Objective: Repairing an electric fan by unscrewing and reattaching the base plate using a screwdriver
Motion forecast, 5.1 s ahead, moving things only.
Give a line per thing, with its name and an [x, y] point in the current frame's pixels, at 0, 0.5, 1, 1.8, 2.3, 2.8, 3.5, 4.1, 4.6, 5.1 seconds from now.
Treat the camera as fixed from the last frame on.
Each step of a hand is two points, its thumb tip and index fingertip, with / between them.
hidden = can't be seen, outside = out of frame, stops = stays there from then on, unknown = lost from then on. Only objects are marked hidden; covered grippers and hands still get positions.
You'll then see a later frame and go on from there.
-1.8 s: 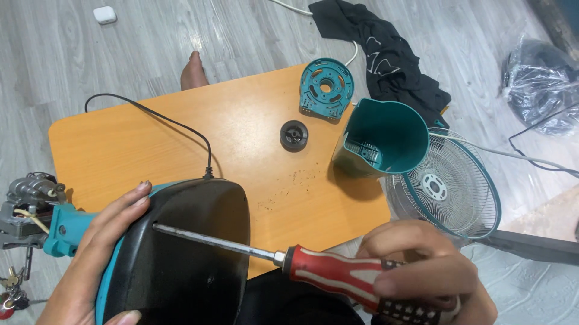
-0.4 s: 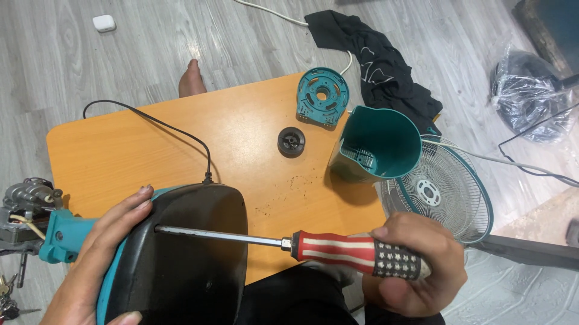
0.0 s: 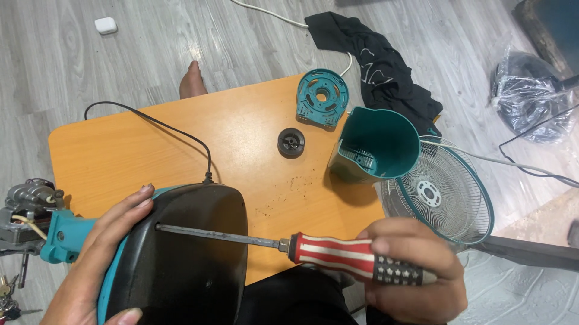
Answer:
screwdriver with stars-and-stripes handle: [303, 248] [313, 262] [315, 252] [324, 245] [326, 244] [326, 257] [327, 230] [361, 229] [381, 238] [379, 219]
small silver screw: hidden hidden hidden hidden hidden hidden hidden [196, 220] [216, 248] [206, 253]
left hand: [154, 304]/[157, 207] [152, 309]/[162, 204] [154, 308]/[165, 204] [158, 310]/[168, 208] [159, 308]/[170, 208] [160, 309]/[168, 207] [158, 309]/[169, 205] [160, 311]/[171, 208] [196, 275]/[196, 219] [201, 268]/[211, 252]
right hand: [356, 286]/[375, 288] [377, 299]/[412, 264] [361, 270]/[414, 274] [395, 282]/[419, 233] [406, 283]/[419, 253] [391, 293]/[427, 274] [391, 267]/[427, 230] [425, 247]/[473, 242] [442, 244]/[478, 238] [424, 232]/[454, 227]

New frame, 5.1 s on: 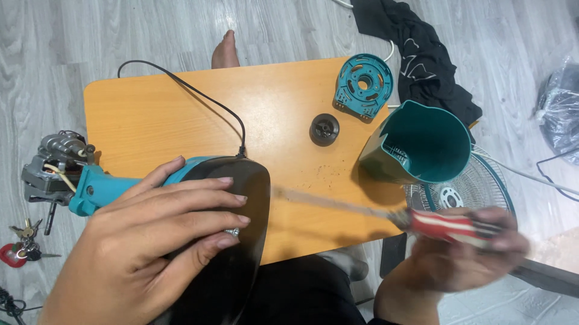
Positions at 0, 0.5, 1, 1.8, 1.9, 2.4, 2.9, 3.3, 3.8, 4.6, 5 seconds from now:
screwdriver with stars-and-stripes handle: [407, 219] [311, 183] [294, 184] [294, 184] [294, 184] [294, 184] [294, 184] [294, 184] [294, 184] [359, 213] [375, 273]
teal fan body with black base plate: [178, 226] [178, 226] [178, 226] [178, 226] [178, 226] [178, 226] [178, 226] [171, 216] [165, 214] [165, 198] [151, 194]
small silver screw: [233, 232] [239, 230] [252, 241] [291, 143] [296, 136] hidden hidden hidden hidden hidden hidden
left hand: [227, 246]/[238, 232] [229, 245]/[242, 232] [229, 252]/[252, 239] [235, 253]/[249, 225] [233, 253]/[249, 224] [156, 257]/[188, 244] [125, 247]/[138, 224] [167, 289]/[142, 226] [131, 273]/[120, 250] [225, 285]/[190, 238] [230, 289]/[186, 239]
right hand: [457, 240]/[492, 240] [319, 215]/[328, 215] [267, 245]/[274, 234] [295, 153]/[295, 145] [299, 146]/[300, 139] [315, 126]/[317, 125] [314, 126]/[316, 123] [311, 149]/[314, 139] [349, 220]/[370, 202] [402, 236]/[421, 236] [460, 288]/[471, 275]

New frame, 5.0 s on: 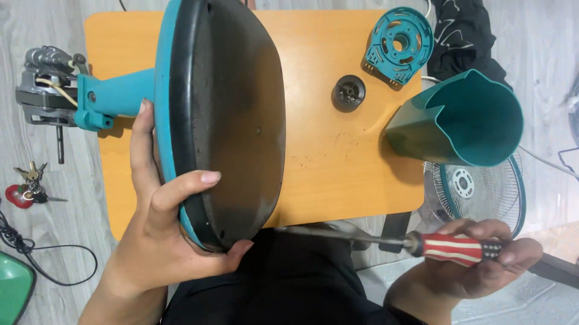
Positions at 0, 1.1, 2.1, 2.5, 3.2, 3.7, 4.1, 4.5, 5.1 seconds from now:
screwdriver with stars-and-stripes handle: [409, 243] [364, 243] [386, 291] [389, 298] [391, 294] [381, 286] [373, 265] [383, 322] [382, 299]
teal fan body with black base plate: [188, 116] [191, 122] [190, 117] [194, 120] [183, 130] [183, 127] [180, 131] [180, 137] [184, 132]
left hand: [251, 241]/[214, 180] [233, 234]/[205, 223] [253, 247]/[205, 210] [248, 239]/[213, 204] [252, 236]/[222, 203] [254, 233]/[217, 197] [244, 241]/[203, 201] [240, 241]/[205, 203] [248, 234]/[210, 185]
right hand: [491, 268]/[505, 256] [424, 286]/[438, 235] unknown

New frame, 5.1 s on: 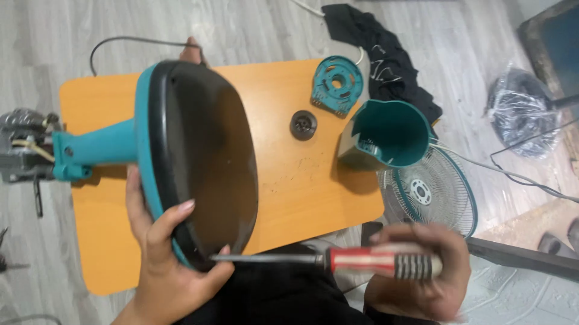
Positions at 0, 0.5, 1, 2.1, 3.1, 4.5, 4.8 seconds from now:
screwdriver with stars-and-stripes handle: [330, 260] [339, 256] [337, 245] [331, 227] [344, 230] [351, 242] [362, 269]
teal fan body with black base plate: [169, 158] [166, 153] [162, 153] [182, 155] [190, 162] [172, 159] [171, 157]
left hand: [227, 251]/[190, 205] [229, 244]/[197, 200] [231, 242]/[198, 199] [232, 232]/[198, 206] [245, 221]/[204, 190] [236, 245]/[205, 210] [237, 245]/[203, 206]
right hand: [416, 282]/[425, 230] [414, 283]/[437, 253] [403, 276]/[419, 271] [415, 237]/[400, 201] [424, 248]/[431, 207] [446, 300]/[452, 219] [414, 293]/[460, 262]

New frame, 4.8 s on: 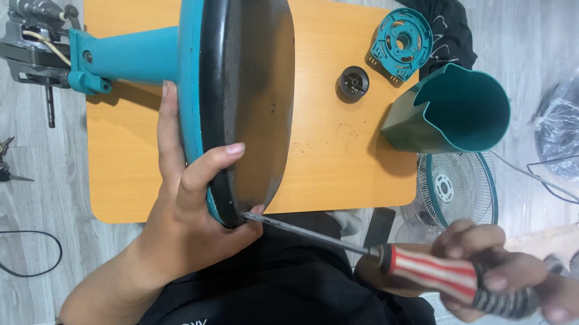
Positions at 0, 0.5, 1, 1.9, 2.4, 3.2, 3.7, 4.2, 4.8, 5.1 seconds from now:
screwdriver with stars-and-stripes handle: [387, 258] [385, 243] [376, 221] [382, 222] [381, 231] [382, 229] [385, 241] [385, 245] [387, 235] [392, 247]
left hand: [259, 205]/[241, 153] [261, 208]/[246, 154] [258, 207]/[239, 154] [260, 208]/[244, 154] [269, 218]/[226, 137] [265, 219]/[232, 141] [270, 249]/[220, 144] [268, 253]/[215, 149] [254, 230]/[223, 150] [262, 226]/[227, 153]
right hand: [437, 293]/[514, 273] [461, 284]/[497, 284] [433, 248]/[490, 216] [453, 222]/[486, 198] [473, 277]/[492, 216] [441, 263]/[494, 231] [446, 279]/[510, 279] [438, 278]/[503, 284] [443, 269]/[496, 274] [452, 281]/[533, 296]

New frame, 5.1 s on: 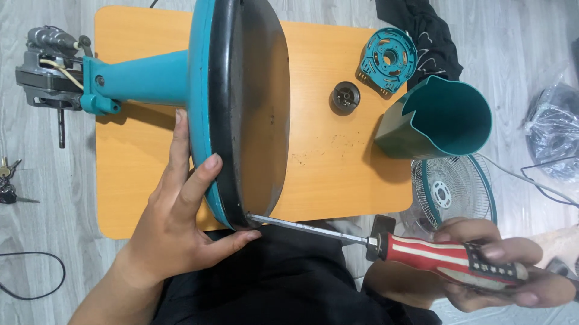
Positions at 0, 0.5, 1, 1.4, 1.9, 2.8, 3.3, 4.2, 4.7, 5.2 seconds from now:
screwdriver with stars-and-stripes handle: [385, 246] [385, 240] [378, 244] [374, 247] [373, 234] [371, 232] [375, 233] [368, 235] [385, 232] [413, 195]
small silver screw: hidden hidden hidden hidden hidden hidden hidden hidden [239, 217] [286, 171]
left hand: [258, 231]/[222, 160] [260, 220]/[226, 167] [265, 218]/[228, 166] [257, 217]/[235, 168] [255, 217]/[230, 167] [254, 218]/[227, 165] [269, 242]/[221, 166] [261, 220]/[210, 163] [261, 222]/[210, 163] [252, 221]/[234, 183]
right hand: [443, 276]/[516, 282] [440, 268]/[483, 281] [434, 272]/[495, 268] [435, 270]/[491, 279] [435, 258]/[485, 248] [458, 257]/[459, 220] [433, 268]/[482, 268] [421, 264]/[470, 262] [439, 259]/[479, 266] [465, 221]/[498, 225]

